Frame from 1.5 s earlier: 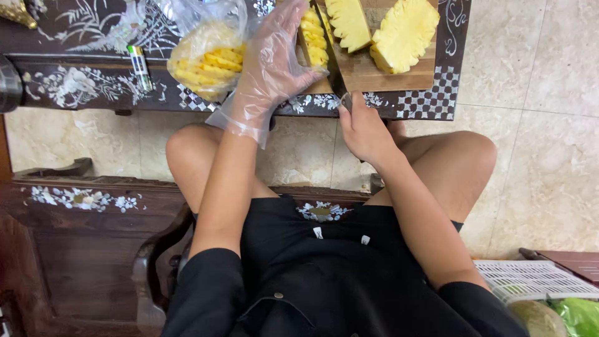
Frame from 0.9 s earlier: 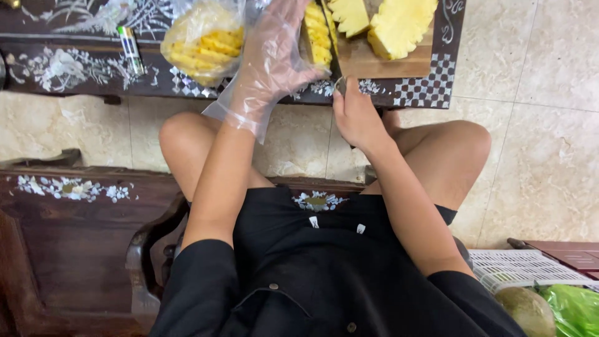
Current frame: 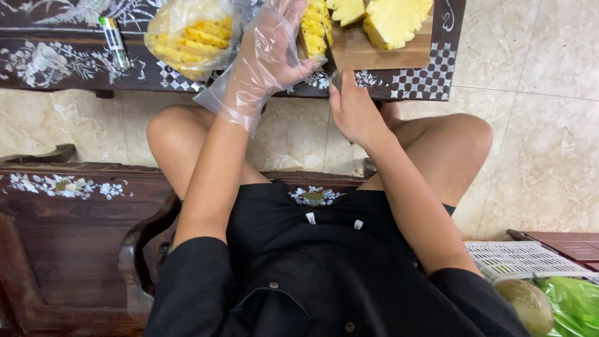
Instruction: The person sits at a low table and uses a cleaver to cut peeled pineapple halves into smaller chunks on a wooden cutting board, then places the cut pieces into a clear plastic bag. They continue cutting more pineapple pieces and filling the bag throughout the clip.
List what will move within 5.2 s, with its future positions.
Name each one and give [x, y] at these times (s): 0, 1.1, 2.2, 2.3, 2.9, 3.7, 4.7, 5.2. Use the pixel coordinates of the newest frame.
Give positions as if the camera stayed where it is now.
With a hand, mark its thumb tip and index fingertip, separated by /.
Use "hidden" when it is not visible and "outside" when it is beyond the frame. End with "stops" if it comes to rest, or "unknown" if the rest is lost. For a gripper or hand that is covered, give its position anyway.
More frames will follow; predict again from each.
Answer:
cleaver with wooden handle: [330, 54] [327, 58] [327, 82] [339, 94] [373, 56] [380, 43] [382, 39] [415, 28]
peeled pineapple wedge: [314, 30] [305, 23] [298, 20] [301, 23] [292, 12] outside outside outside
left hand: [312, 63]/outside [320, 58]/outside [309, 52]/outside [309, 55]/outside [324, 35]/outside [317, 14]/outside outside outside
right hand: [332, 88]/[342, 80] [326, 86]/[333, 74] [346, 126]/[354, 121] [362, 136]/[366, 134] [362, 105]/[365, 99] [370, 98]/[370, 93] [371, 96]/[374, 92] [390, 79]/[391, 70]

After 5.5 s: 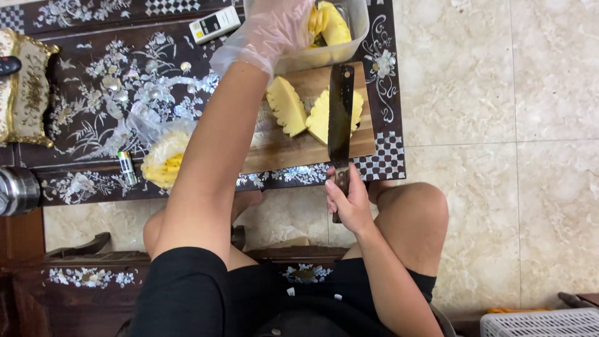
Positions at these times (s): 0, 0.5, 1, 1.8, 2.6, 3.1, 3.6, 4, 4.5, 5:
cleaver with wooden handle: [340, 134] [336, 146] [334, 153] [323, 156] [299, 167] [301, 166] [300, 168] [296, 168] [290, 163] [286, 156]
peeled pineapple wedge: [313, 24] [280, 43] [280, 43] [280, 43] hidden hidden hidden hidden hidden hidden
peeled pineapple wedge: [286, 106] [289, 121] [280, 121] [276, 132] [273, 146] [274, 145] [269, 146] [267, 147] [269, 144] [269, 140]
left hand: [312, 20]/[305, 8] [306, 136]/[288, 96] [290, 152]/[277, 115] [285, 153]/[266, 129] [274, 183]/[258, 145] [274, 180]/[256, 146] [279, 188]/[245, 139] [277, 186]/[244, 142] [273, 176]/[248, 141] [271, 173]/[248, 138]
right hand: [329, 184]/[331, 174] [324, 189]/[325, 182] [323, 194]/[325, 189] [316, 197]/[318, 191] [308, 205]/[306, 197] [305, 205]/[305, 198] [304, 206]/[305, 199] [301, 207]/[302, 199] [294, 200]/[297, 193] [291, 189]/[301, 176]

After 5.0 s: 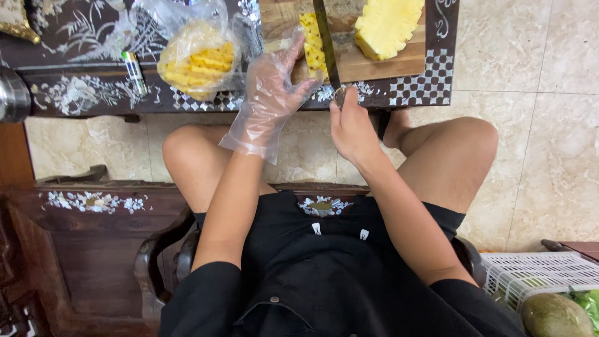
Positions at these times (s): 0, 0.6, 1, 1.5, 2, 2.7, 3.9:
cleaver with wooden handle: [332, 66] [332, 78] [329, 60] [337, 75] [332, 68] [331, 78] [361, 66]
left hand: [317, 81]/[301, 30] [319, 77]/[302, 27] [319, 69]/[289, 14] [322, 74]/[306, 19] [319, 78]/[307, 23] [323, 79]/[305, 22] [332, 74]/[302, 19]
right hand: [333, 104]/[344, 92] [334, 115]/[343, 107] [333, 95]/[342, 89] [343, 112]/[351, 104] [336, 102]/[346, 88] [338, 115]/[347, 103] [368, 92]/[356, 95]

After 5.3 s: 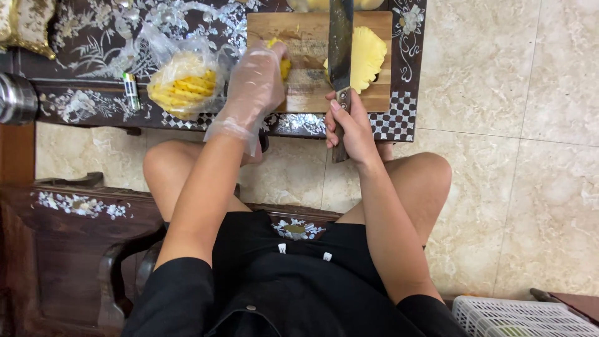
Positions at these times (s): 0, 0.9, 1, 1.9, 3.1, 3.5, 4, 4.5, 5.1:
cleaver with wooden handle: [340, 69] [355, 58] [360, 55] [409, 42] [384, 57] [375, 56] [377, 56] [374, 57] [347, 68]
peeled pineapple wedge: [278, 58] [290, 47] [295, 41] outside outside outside outside hidden hidden
large peeled pineapple chunk: [361, 59] [361, 59] [361, 59] [362, 55] [315, 42] [330, 89] [296, 70] [308, 45] [304, 70]
left hand: [270, 79]/[284, 55] [282, 35]/[296, 25] [292, 26]/[299, 10] [370, 82]/[360, 29] [325, 61]/[297, 31] [313, 93]/[315, 79] [294, 78]/[290, 64] [322, 66]/[302, 38] [313, 84]/[297, 58]
right hand: [334, 103]/[329, 99] [341, 98]/[338, 92] [349, 94]/[344, 86] [389, 78]/[384, 68] [367, 88]/[364, 84] [363, 88]/[361, 85] [365, 87]/[361, 84] [361, 87]/[360, 85] [343, 101]/[341, 96]

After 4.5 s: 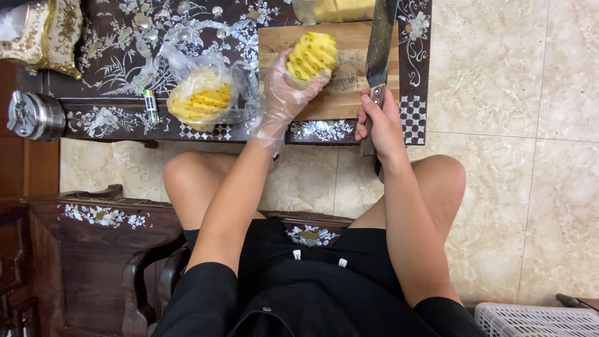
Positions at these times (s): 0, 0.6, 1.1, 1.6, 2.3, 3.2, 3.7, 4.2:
cleaver with wooden handle: [377, 67] [350, 78] [321, 94] [315, 91] [310, 94] [318, 106] [336, 107] [340, 112]
large peeled pineapple chunk: [312, 58] [308, 81] [294, 81] [278, 81] [281, 69] [271, 74] [281, 69] [292, 90]
pineapple quarter with notched edge: hidden hidden hidden hidden hidden [333, 92] [343, 91] [350, 94]
left hand: [326, 78]/[306, 52] [317, 95]/[301, 71] [302, 95]/[287, 69] [289, 85]/[283, 69] [289, 78]/[277, 58] [274, 70]/[264, 56] [291, 79]/[269, 49] [310, 95]/[295, 69]
right hand: [365, 97]/[364, 95] [347, 111]/[345, 106] [328, 123]/[339, 118] [318, 116]/[332, 113] [313, 113]/[323, 107] [324, 127]/[323, 130] [345, 132]/[339, 135] [342, 144]/[338, 141]

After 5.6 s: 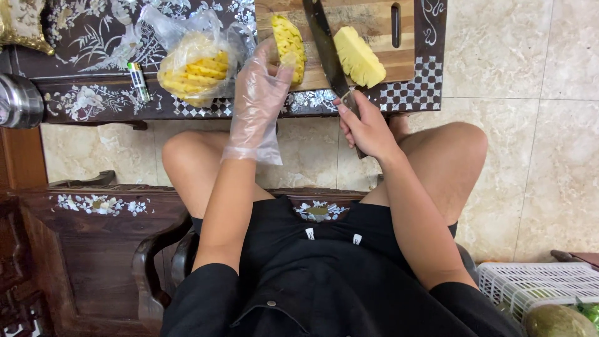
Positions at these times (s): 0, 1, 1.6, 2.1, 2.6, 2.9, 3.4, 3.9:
cleaver with wooden handle: [335, 73] [309, 64] [303, 68] [301, 71] [308, 72] [305, 66] [310, 78] [322, 85]
large peeled pineapple chunk: [288, 49] [286, 44] [282, 45] [276, 48] [280, 50] [277, 43] [284, 47] [292, 53]
left hand: [291, 65]/[273, 38] [292, 78]/[275, 30] [285, 72]/[267, 27] [285, 74]/[259, 28] [294, 78]/[260, 26] [290, 71]/[257, 20] [293, 66]/[263, 24] [307, 80]/[270, 24]
right hand: [339, 108]/[335, 105] [311, 88]/[314, 93] [307, 93]/[314, 98] [308, 96]/[316, 94] [318, 98]/[328, 97] [313, 89]/[321, 88] [318, 102]/[325, 106] [331, 111]/[336, 115]

